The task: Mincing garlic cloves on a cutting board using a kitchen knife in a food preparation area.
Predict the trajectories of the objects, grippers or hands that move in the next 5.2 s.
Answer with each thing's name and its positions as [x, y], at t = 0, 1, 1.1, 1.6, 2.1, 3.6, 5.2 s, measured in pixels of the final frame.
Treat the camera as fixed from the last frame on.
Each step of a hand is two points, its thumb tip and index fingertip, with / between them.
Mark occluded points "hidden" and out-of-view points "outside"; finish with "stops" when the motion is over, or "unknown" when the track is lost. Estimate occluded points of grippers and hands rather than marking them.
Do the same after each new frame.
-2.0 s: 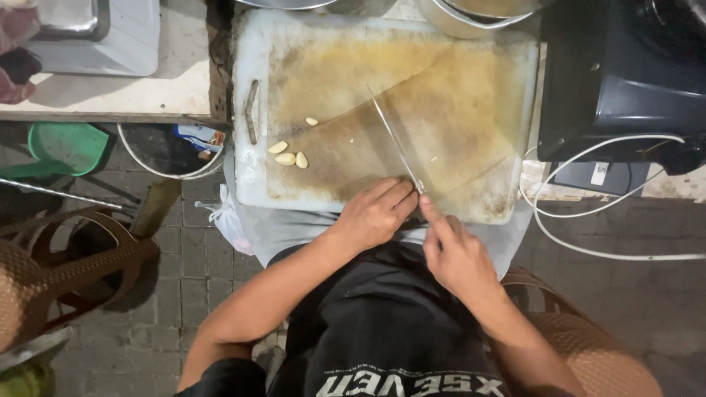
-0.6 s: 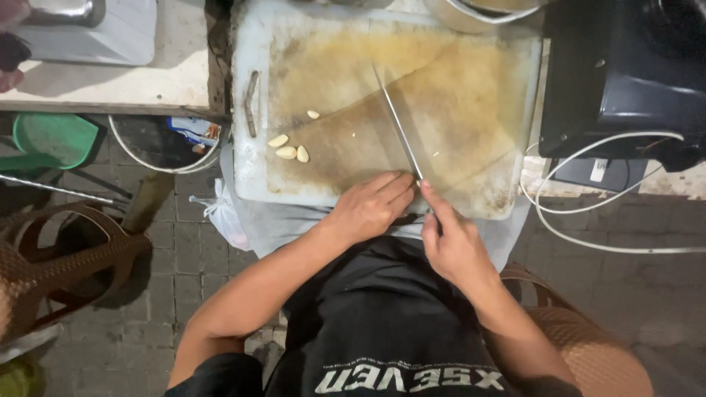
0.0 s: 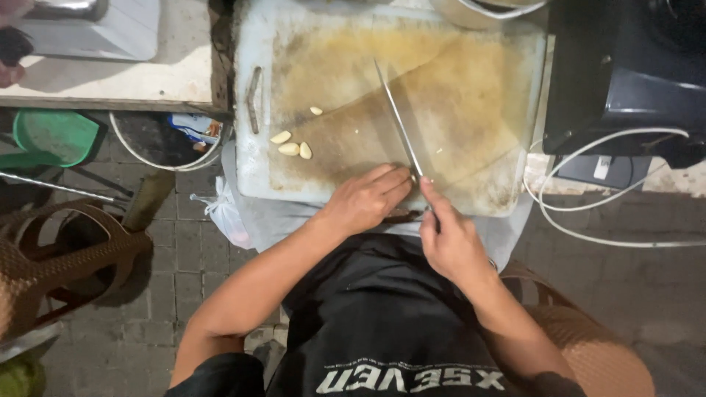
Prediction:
kitchen knife: [407, 143] [401, 144] [399, 143] [397, 146] [392, 139] [385, 151] [405, 131]
chopped garlic clove: [415, 178] [409, 182] [416, 174] [416, 174] [415, 173] [433, 193] hidden
left hand: [402, 194]/[413, 183] [401, 197]/[403, 192] [401, 198]/[401, 193] [399, 196]/[397, 194] [395, 196]/[392, 193] [446, 248]/[463, 199] [425, 129]/[388, 86]
right hand: [428, 219]/[420, 183] [419, 218]/[413, 182] [419, 218]/[412, 181] [414, 218]/[409, 181] [409, 210]/[406, 172] [437, 234]/[464, 222] [428, 244]/[427, 211]

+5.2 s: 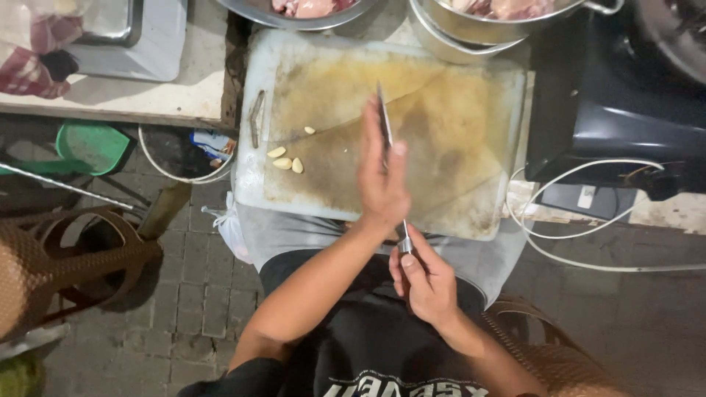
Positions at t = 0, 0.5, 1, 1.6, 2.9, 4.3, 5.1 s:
kitchen knife: [389, 149] [479, 184] [485, 206] [447, 204] [414, 206] [442, 215] [428, 207]
right hand: [408, 256]/[407, 224] [483, 275]/[490, 244] [483, 290]/[493, 259] [454, 273]/[458, 245] [433, 268]/[431, 242] [458, 285]/[460, 257] [440, 275]/[441, 246]

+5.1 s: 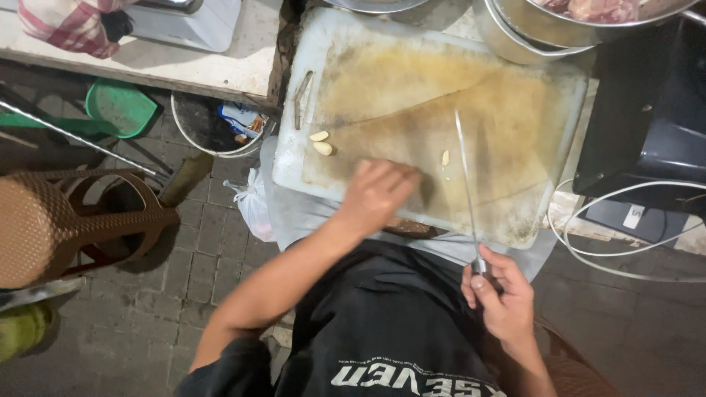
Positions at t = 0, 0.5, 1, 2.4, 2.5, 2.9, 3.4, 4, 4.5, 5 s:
kitchen knife: [470, 207] [434, 211] [433, 223] [452, 241] [459, 259] [499, 276] [517, 227] [483, 227] [478, 216] [463, 176]
plump peeled garlic clove: hidden hidden hidden [435, 149] [438, 150] [442, 156] [443, 161] [448, 166] [451, 170] [451, 172]
left hand: [422, 190]/[420, 177] [437, 157]/[432, 134] [488, 155]/[487, 113] [433, 157]/[433, 142] [436, 158]/[437, 145] [456, 171]/[444, 150] [453, 188]/[448, 139] [455, 179]/[460, 164] [447, 180]/[452, 177] [447, 183]/[453, 174]
right hand: [474, 278]/[480, 249] [447, 259]/[441, 239] [443, 270]/[440, 239] [481, 300]/[472, 271] [493, 324]/[480, 294] [517, 343]/[513, 312] [511, 309]/[522, 275] [481, 289]/[486, 256] [478, 277]/[486, 240] [475, 242]/[482, 207]

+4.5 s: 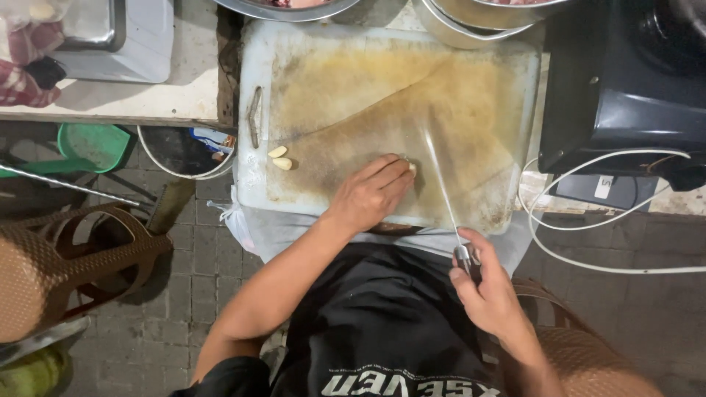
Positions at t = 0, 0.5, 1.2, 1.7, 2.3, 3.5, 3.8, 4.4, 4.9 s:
kitchen knife: [449, 207] [425, 171] [417, 158] [414, 156] [409, 158] [400, 156] [397, 155] [391, 152] [388, 156]
plump peeled garlic clove: [411, 168] [411, 170] [409, 163] [413, 168] [418, 173] [418, 180] stops
left hand: [409, 178]/[413, 174] [408, 182]/[413, 172] [410, 184]/[415, 175] [407, 190]/[415, 180] [400, 192]/[410, 181] [397, 190]/[403, 185] [396, 190]/[398, 186] [394, 188]/[395, 185] [388, 187]/[389, 185]
right hand: [456, 270]/[460, 231] [446, 236]/[449, 199] [429, 228]/[437, 206] [423, 224]/[431, 202] [419, 232]/[428, 204] [412, 224]/[421, 201] [412, 221]/[418, 196] [410, 220]/[414, 203] [406, 225]/[411, 202]

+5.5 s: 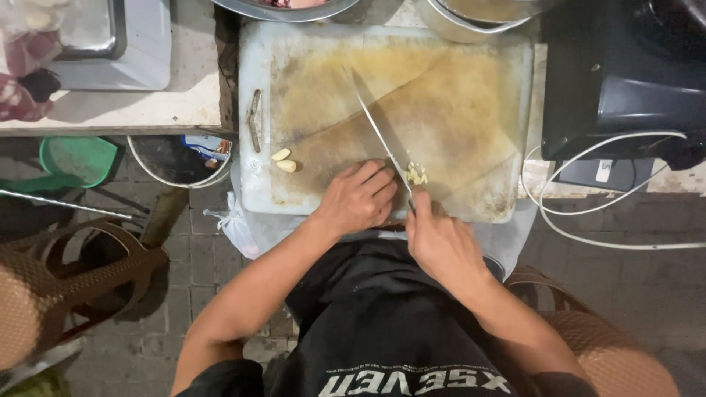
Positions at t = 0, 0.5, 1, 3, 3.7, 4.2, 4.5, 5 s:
kitchen knife: [390, 154] [396, 155] [507, 256] [475, 194] [469, 175] [482, 172] [490, 172] [474, 187]
oval peeled garlic clove: [287, 165] [287, 165] [287, 165] [287, 165] [354, 171] [407, 175] [441, 178] [437, 178]
slender peeled garlic clove: [280, 154] [280, 154] [280, 154] [280, 154] [390, 145] [338, 158] stops
left hand: [393, 190]/[396, 184] [441, 243]/[462, 198] [431, 221]/[446, 166] unknown
right hand: [411, 216]/[415, 198] [437, 240]/[456, 227] [543, 327]/[554, 296] [484, 284]/[489, 261] [476, 257]/[480, 235] [483, 254]/[491, 234] [489, 253]/[496, 233] [470, 257]/[477, 233]

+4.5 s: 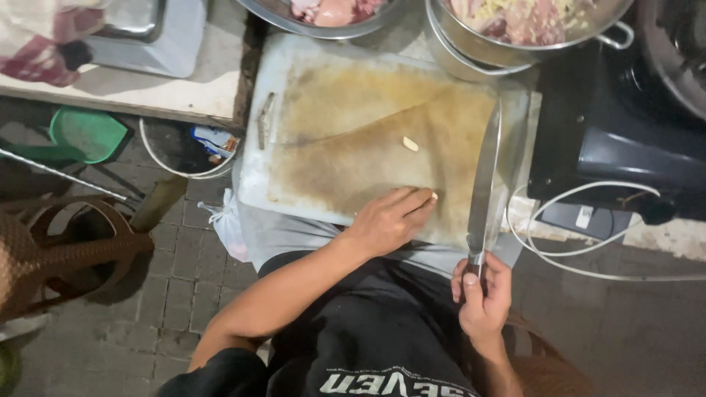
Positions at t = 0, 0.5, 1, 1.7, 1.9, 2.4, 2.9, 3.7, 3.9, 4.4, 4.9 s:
kitchen knife: [481, 198] [464, 210] [442, 216] [427, 224] [434, 207] [435, 216] [427, 244] [444, 217] [439, 206] [432, 199] [426, 189]
oval peeled garlic clove: [434, 196] [430, 196] hidden hidden hidden [428, 199] [418, 181] [423, 203] [425, 199] [428, 200] [423, 195]
left hand: [423, 206]/[431, 202] [401, 147]/[410, 145] [475, 174]/[479, 140] [506, 172]/[522, 134] [501, 170]/[517, 123] [412, 204]/[413, 191] [417, 194]/[416, 186] [418, 217]/[418, 210] [424, 211]/[424, 209] [424, 208]/[427, 205] [419, 208]/[422, 206]
right hand: [470, 275]/[479, 257] [452, 277]/[461, 254] [449, 268]/[443, 243] [437, 275]/[433, 240] [440, 266]/[437, 230] [446, 279]/[450, 238] [459, 302]/[448, 259] [451, 281]/[461, 257] [447, 264]/[454, 237] [440, 257]/[444, 231] [433, 248]/[439, 227]

